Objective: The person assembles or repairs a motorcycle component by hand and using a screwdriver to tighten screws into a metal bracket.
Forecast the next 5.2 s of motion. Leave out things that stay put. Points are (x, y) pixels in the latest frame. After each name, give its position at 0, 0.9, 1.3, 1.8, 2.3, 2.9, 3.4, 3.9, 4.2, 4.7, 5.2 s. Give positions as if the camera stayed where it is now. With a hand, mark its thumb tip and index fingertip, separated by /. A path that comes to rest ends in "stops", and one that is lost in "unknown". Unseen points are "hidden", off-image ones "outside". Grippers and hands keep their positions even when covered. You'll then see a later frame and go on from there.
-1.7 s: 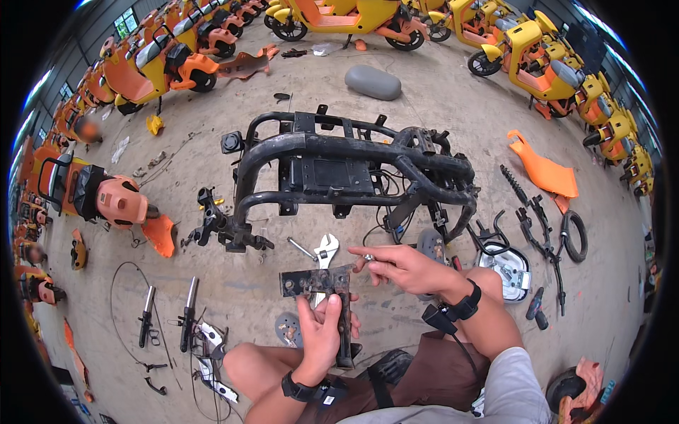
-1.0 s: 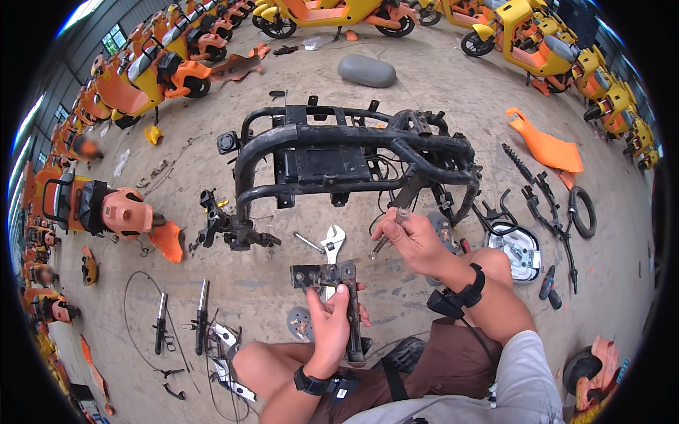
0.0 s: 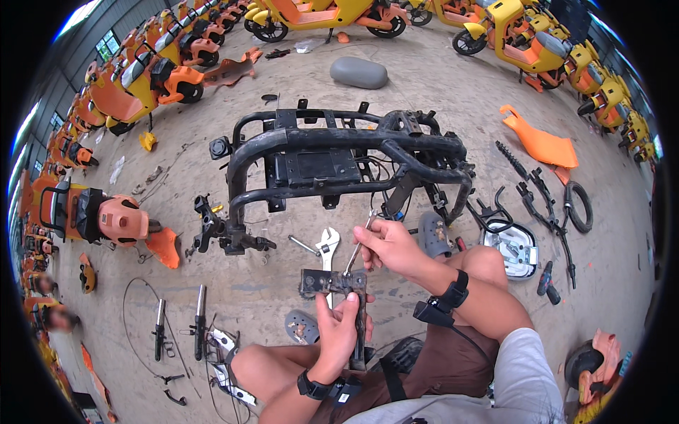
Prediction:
black L-shaped metal bracket: (348, 283) (368, 294) (368, 296) (373, 301) (374, 301) (370, 304) (377, 304) (378, 307) (381, 313) (376, 311) (401, 353)
small silver combination wrench: (359, 244) (368, 257) (368, 260) (373, 271) (374, 271) (382, 268) (387, 266) (386, 268) (389, 274) (391, 271) (432, 345)
left hand: (352, 294)/(344, 293) (380, 308)/(360, 290) (384, 307)/(363, 283) (389, 310)/(368, 283) (390, 307)/(371, 288) (387, 309)/(368, 291) (393, 306)/(375, 291) (395, 307)/(377, 295) (398, 315)/(381, 300) (390, 312)/(373, 300) (419, 359)/(409, 342)
right hand: (356, 229)/(355, 244) (357, 223)/(362, 252) (355, 221)/(359, 250) (353, 221)/(355, 228) (354, 214)/(351, 219) (375, 221)/(363, 225) (373, 207)/(363, 216) (371, 208)/(362, 217) (374, 213)/(366, 222) (374, 250)/(375, 250) (443, 342)/(450, 325)

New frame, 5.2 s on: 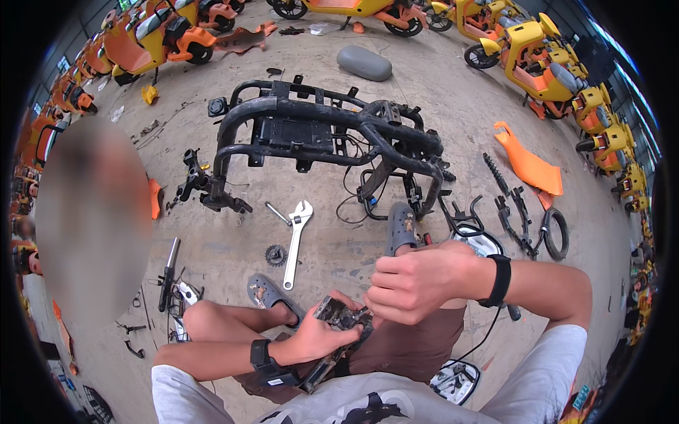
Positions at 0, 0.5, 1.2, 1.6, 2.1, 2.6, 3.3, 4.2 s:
black L-shaped metal bracket: (345, 320) (331, 380) (318, 404) (319, 408) (318, 412) (316, 383) (318, 356) (326, 350)
small silver combination wrench: (370, 312) (359, 381) (352, 402) (350, 404) (351, 405) (342, 379) (343, 347) (344, 341)
left hand: (361, 330)/(353, 310) (346, 397)/(350, 375) (337, 422)/(340, 400) outside/(340, 405) outside/(336, 408) (333, 402)/(332, 382) (339, 379)/(334, 353) (322, 377)/(331, 320)
right hand: (382, 312)/(390, 296) (388, 365)/(385, 356) (374, 381)/(368, 377) (370, 384)/(363, 379) (368, 385)/(363, 378) (365, 366)/(362, 357) (348, 351)/(352, 339) (340, 360)/(327, 349)

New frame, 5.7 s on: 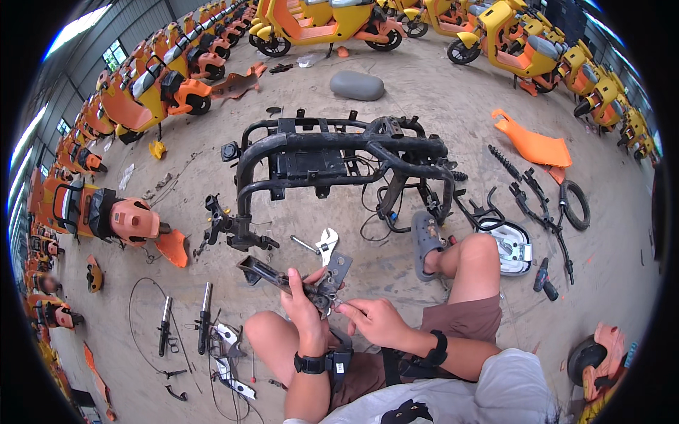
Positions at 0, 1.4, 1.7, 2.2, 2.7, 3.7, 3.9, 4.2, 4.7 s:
black L-shaped metal bracket: (320, 291) (334, 301) (331, 301) (321, 308) (345, 309) (374, 302) (380, 299) (384, 300) (394, 302)
small silver combination wrench: (339, 307) (361, 313) (365, 316) (353, 326) (410, 278) (427, 275) (431, 275) (438, 278) (442, 297)
left hand: (291, 270)/(312, 275) (328, 287)/(314, 289) (336, 292)/(321, 292) (338, 298)/(317, 299) (335, 294)/(324, 291) (364, 280)/(360, 270) (368, 282)/(356, 267) (373, 286)/(359, 262) (377, 292)/(374, 267)
right hand: (342, 311)/(340, 311) (364, 320)/(370, 323) (368, 326)/(374, 334) (359, 329)/(353, 350) (396, 284)/(385, 275) (420, 271)/(398, 282) (423, 273)/(403, 281) (429, 276)/(410, 283) (435, 294)/(413, 292)

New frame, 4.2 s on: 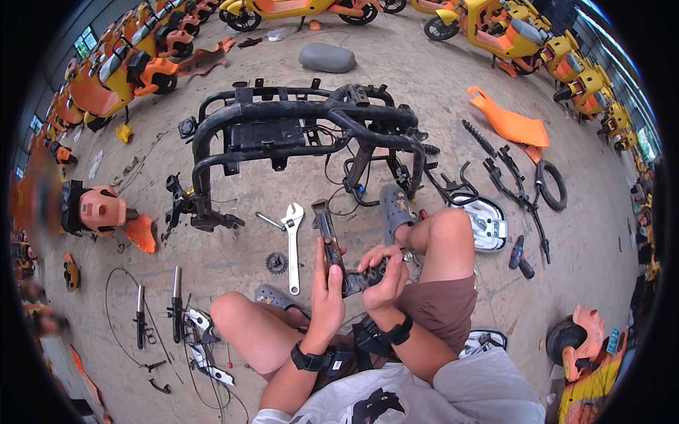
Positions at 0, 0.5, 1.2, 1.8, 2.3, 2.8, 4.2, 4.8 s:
black L-shaped metal bracket: (348, 280) (358, 283) (362, 285) (370, 291) (369, 283) (355, 270) (340, 281) (340, 279)
small silver combination wrench: (406, 257) (411, 278) (421, 276) (434, 282) (429, 259) hidden (344, 257) (347, 260)
left hand: (335, 265)/(320, 239) (340, 272)/(336, 244) (362, 303)/(360, 274) (374, 306)/(369, 280) (370, 300)/(364, 277) (362, 281)/(354, 263) (347, 286)/(337, 279) (346, 284)/(337, 277)
right hand: (396, 255)/(375, 262) (403, 275)/(379, 272) (413, 275)/(388, 275) (426, 284)/(398, 279) (422, 263)/(396, 267) (384, 234)/(370, 252) (336, 255)/(343, 265) (338, 263)/(342, 263)

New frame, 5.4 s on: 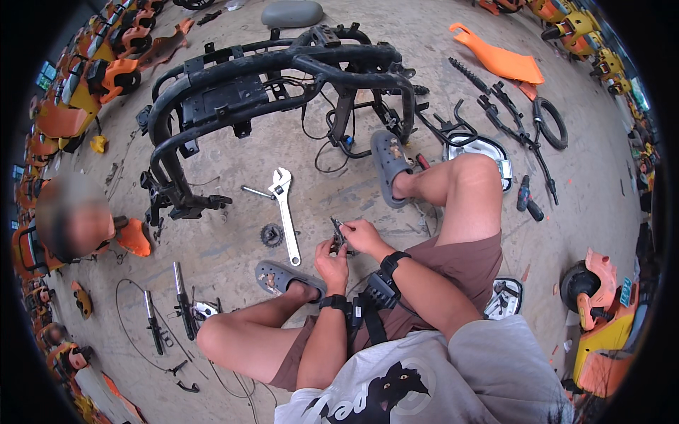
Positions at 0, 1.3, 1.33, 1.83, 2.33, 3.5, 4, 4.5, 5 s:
small silver combination wrench: (338, 226) (340, 215) (339, 215) (332, 209) (319, 211) (312, 216) (332, 227) (337, 223) (340, 210)
left hand: (345, 247)/(333, 239) (344, 246)/(332, 239) (345, 246)/(333, 239) (345, 247)/(329, 238) (348, 248)/(329, 238) (349, 249)/(332, 241) (323, 238)/(331, 241) (325, 238)/(340, 235) (321, 243)/(330, 241)
right hand: (341, 227)/(342, 229) (339, 222)/(341, 217) (338, 221)/(340, 215) (324, 211)/(330, 210) (320, 214)/(325, 217) (321, 228)/(318, 222) (322, 218)/(312, 209) (328, 202)/(326, 202) (333, 207)/(328, 208)

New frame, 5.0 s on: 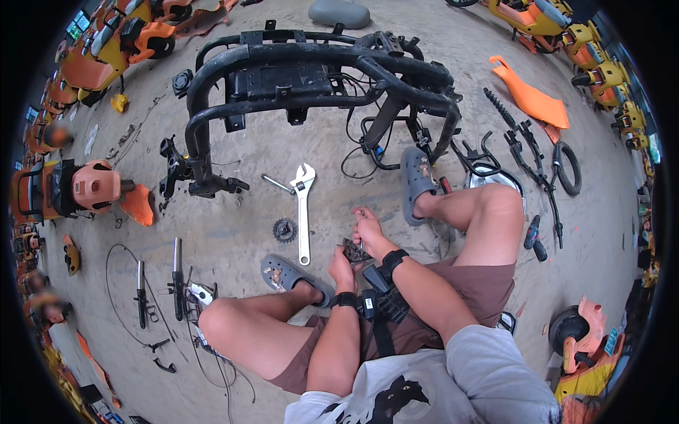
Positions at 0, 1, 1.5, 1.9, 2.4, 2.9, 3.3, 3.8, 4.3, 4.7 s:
black L-shaped metal bracket: (353, 251) (358, 251) (350, 247) (339, 244) (341, 244) (352, 244) (349, 246) (352, 249) stops
small silver combination wrench: (362, 216) (376, 214) hidden hidden hidden hidden hidden hidden hidden hidden
left hand: (337, 246)/(345, 246) (339, 241)/(345, 248) (334, 237)/(340, 242) (358, 249)/(323, 232) (361, 251)/(338, 236) (370, 250)/(352, 239) (366, 253)/(347, 243) (372, 254)/(357, 246) stops
right hand: (355, 212)/(351, 212) (375, 208)/(366, 215) (366, 199)/(357, 209) (359, 197)/(349, 206) (347, 200)/(340, 209) (352, 202)/(347, 212) (352, 203)/(343, 215) (347, 206)/(343, 220) stops

